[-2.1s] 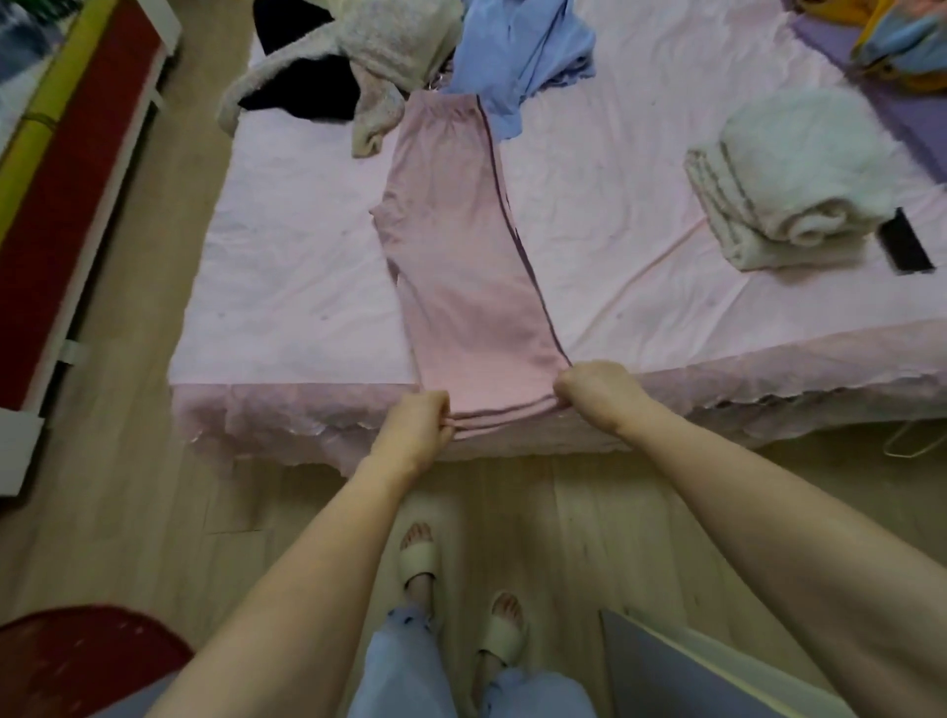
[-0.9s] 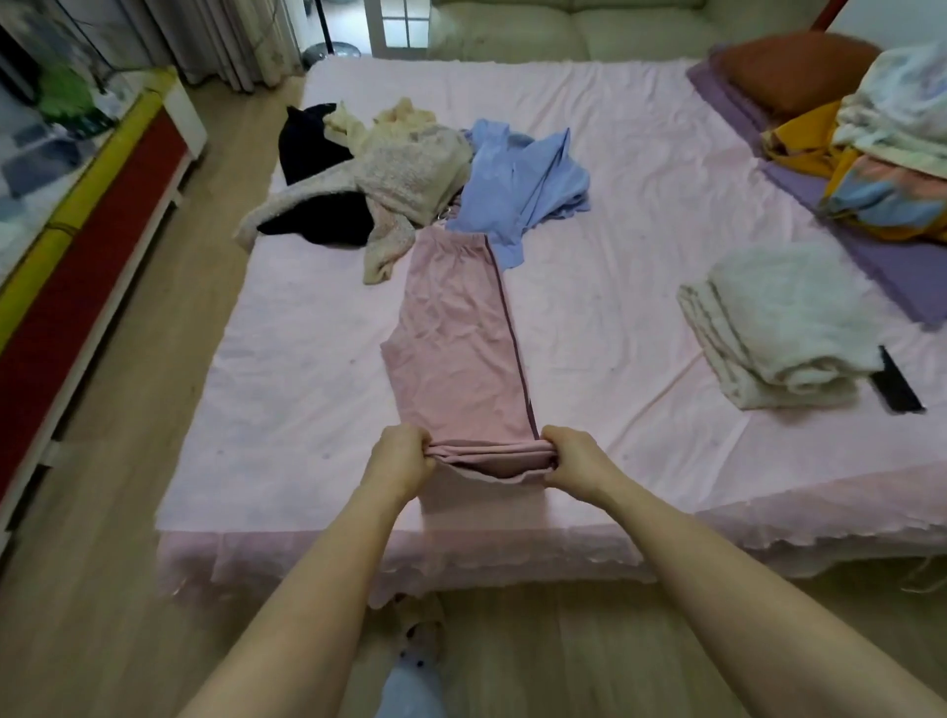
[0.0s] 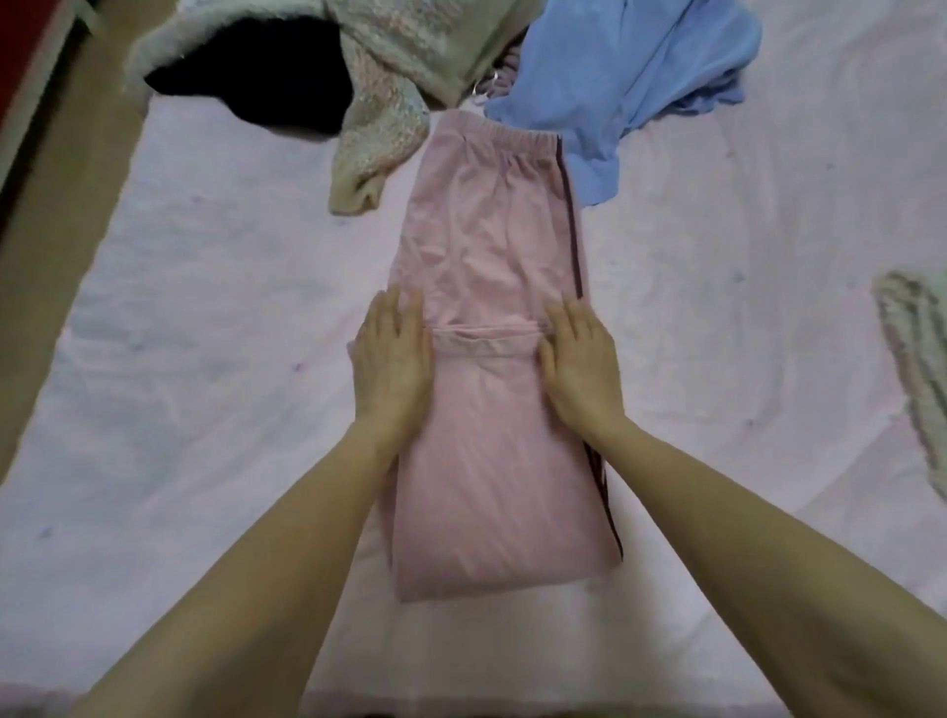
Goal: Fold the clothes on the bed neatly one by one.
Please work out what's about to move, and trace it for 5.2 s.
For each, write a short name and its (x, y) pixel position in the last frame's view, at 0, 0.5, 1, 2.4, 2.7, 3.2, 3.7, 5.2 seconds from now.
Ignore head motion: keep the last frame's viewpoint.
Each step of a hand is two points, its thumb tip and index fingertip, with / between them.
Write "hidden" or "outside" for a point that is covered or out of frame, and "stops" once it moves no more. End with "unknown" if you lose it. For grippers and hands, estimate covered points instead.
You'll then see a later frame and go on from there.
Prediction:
pink pants with dark side stripe: (488, 385) (485, 371) (486, 375) (513, 409) (503, 415) (493, 381) (201, 72) (180, 309)
left hand: (420, 330)/(413, 295) (477, 493)/(459, 437) (443, 547)/(460, 499) (470, 289)/(437, 277) (460, 305)/(430, 326) (437, 272)/(431, 269) outside (344, 202)/(333, 175)
right hand: (548, 341)/(553, 307) (542, 502)/(542, 453) (583, 525)/(567, 494) (604, 303)/(609, 286) (575, 321)/(579, 346) (550, 266)/(547, 260) (260, 109)/(248, 31) (421, 276)/(457, 238)

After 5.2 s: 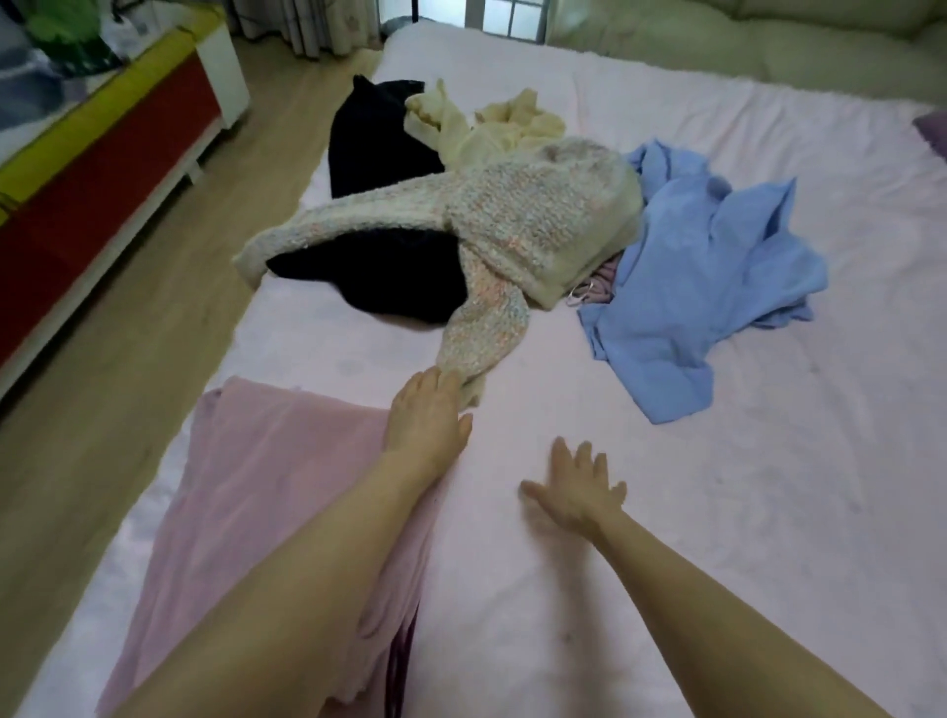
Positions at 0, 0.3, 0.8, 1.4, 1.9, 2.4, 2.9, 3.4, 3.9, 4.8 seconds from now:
beige speckled knit sweater: (533, 215) (538, 208) (547, 236) (799, 375) (631, 697) (521, 548) (504, 546) (623, 676) (564, 617) outside
left hand: (466, 405)/(454, 374) (479, 383)/(475, 352) (585, 454)/(572, 487) unknown
right hand: (529, 479)/(562, 435) (517, 496)/(553, 442) (560, 486)/(605, 412) unknown

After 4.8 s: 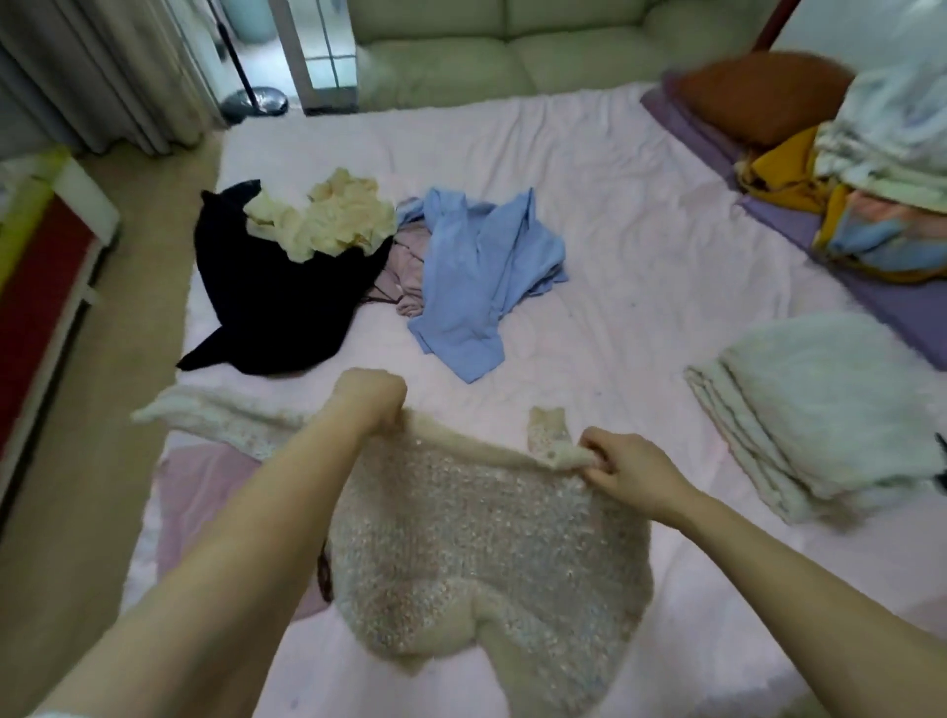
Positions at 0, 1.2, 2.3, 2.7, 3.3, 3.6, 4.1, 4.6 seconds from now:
beige speckled knit sweater: (488, 548) (609, 579) (573, 584) outside outside outside (499, 589) (492, 515)
left hand: (395, 407)/(395, 400) outside/(619, 46) (390, 477)/(409, 493) outside unknown
right hand: (582, 465)/(583, 457) (623, 166)/(590, 161) (711, 408)/(767, 330) (900, 712)/outside unknown

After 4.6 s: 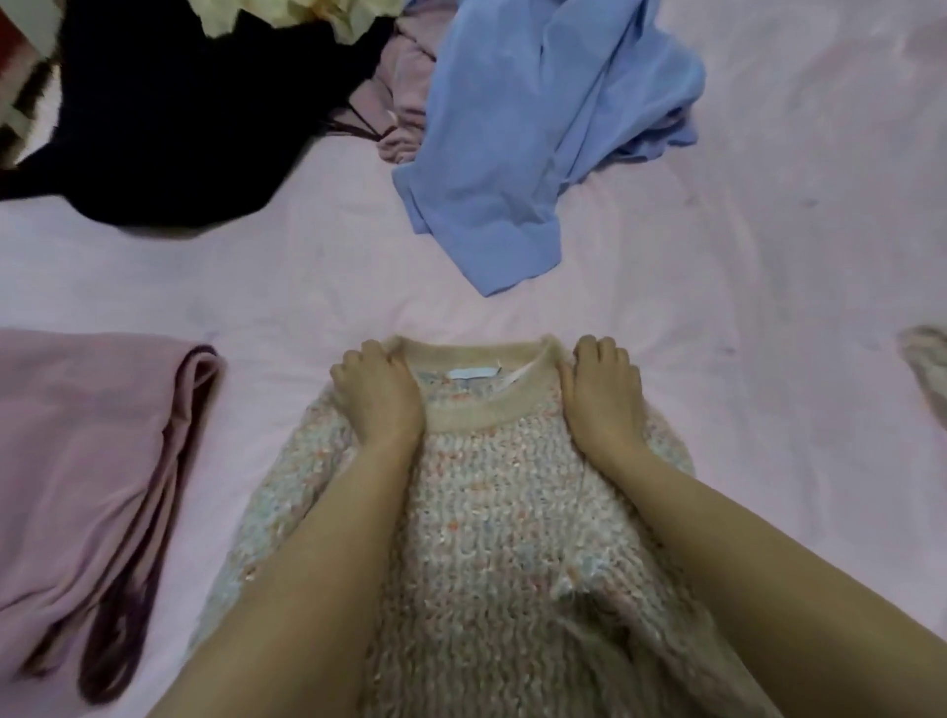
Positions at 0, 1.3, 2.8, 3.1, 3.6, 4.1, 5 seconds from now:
beige speckled knit sweater: (488, 555) (523, 561) (532, 597) (533, 597) (543, 606) (540, 627) (445, 665)
left hand: (383, 353)/(373, 361) (629, 576)/(647, 451) outside/(685, 698) outside/(680, 714) outside/(675, 716) outside/(548, 692) outside
right hand: (566, 358)/(580, 365) (730, 531)/(712, 516) outside outside outside outside outside

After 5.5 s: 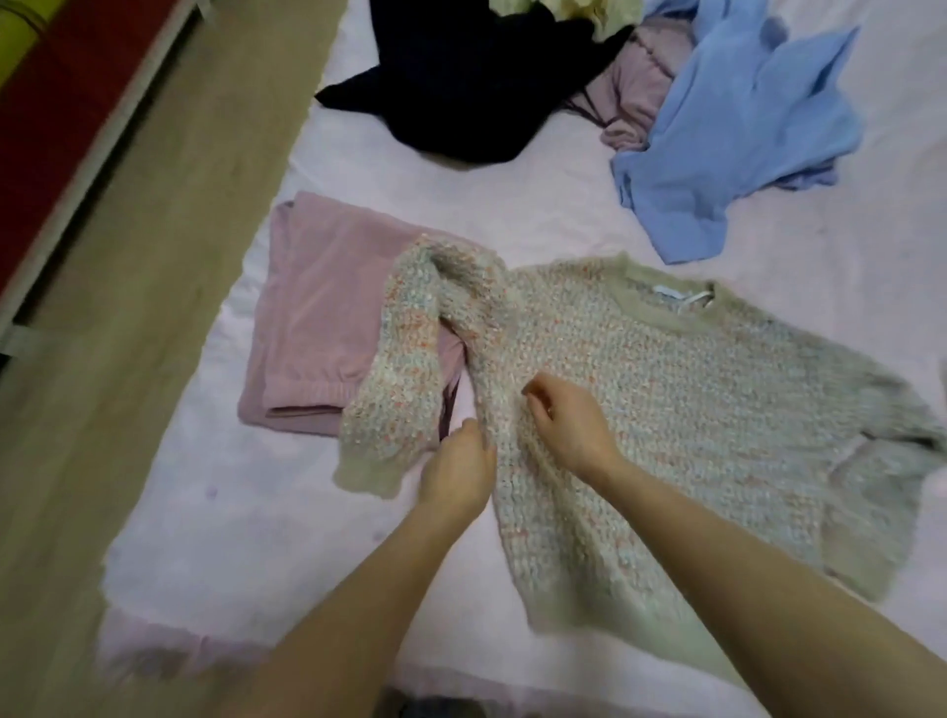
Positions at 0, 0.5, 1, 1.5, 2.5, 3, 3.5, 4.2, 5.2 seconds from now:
beige speckled knit sweater: (658, 452) (669, 466) (669, 497) (655, 484) (661, 474) (663, 481) (660, 493) (666, 500) (635, 466)
left hand: (488, 437)/(475, 430) (547, 550)/(544, 534) (485, 605)/(482, 595) (479, 619)/(475, 591) (586, 652)/(591, 606) (587, 687)/(588, 677) (520, 685)/(554, 648) (525, 663)/(546, 643) (374, 380)/(376, 380)
right hand: (533, 396)/(528, 399) (552, 525)/(547, 498) (549, 672)/(546, 592) (605, 637)/(577, 581) (699, 663)/(696, 644) outside/(704, 687) outside/(716, 689) (708, 706)/(690, 671) (487, 412)/(497, 433)

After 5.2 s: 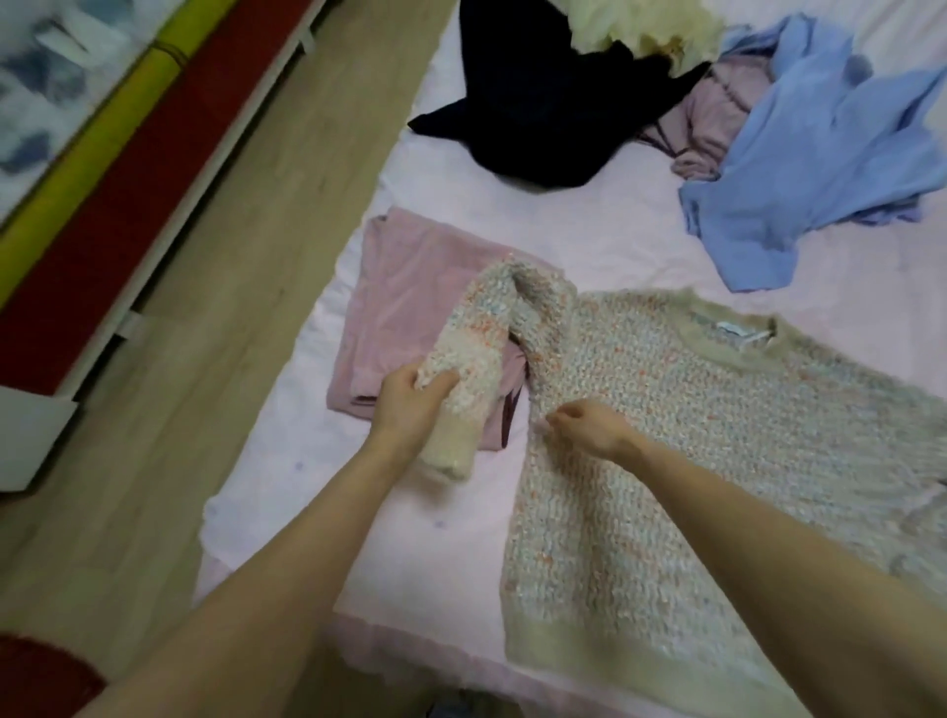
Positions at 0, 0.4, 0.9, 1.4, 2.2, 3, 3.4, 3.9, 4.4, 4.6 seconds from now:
beige speckled knit sweater: (695, 474) (770, 490) (747, 514) (702, 485) (692, 484) (708, 453) (790, 464) outside (942, 519) (814, 505)
left hand: (453, 374)/(453, 374) (731, 340)/(762, 327) (714, 449)/(724, 415) (634, 344)/(655, 314) (595, 378)/(616, 364) (832, 447)/(804, 421) outside outside outside (946, 376)/(926, 356)
right hand: (547, 415)/(556, 436) (726, 306)/(683, 321) (875, 478)/(897, 480) (706, 376)/(709, 372) (766, 418)/(761, 396) outside outside outside outside outside/(937, 348)

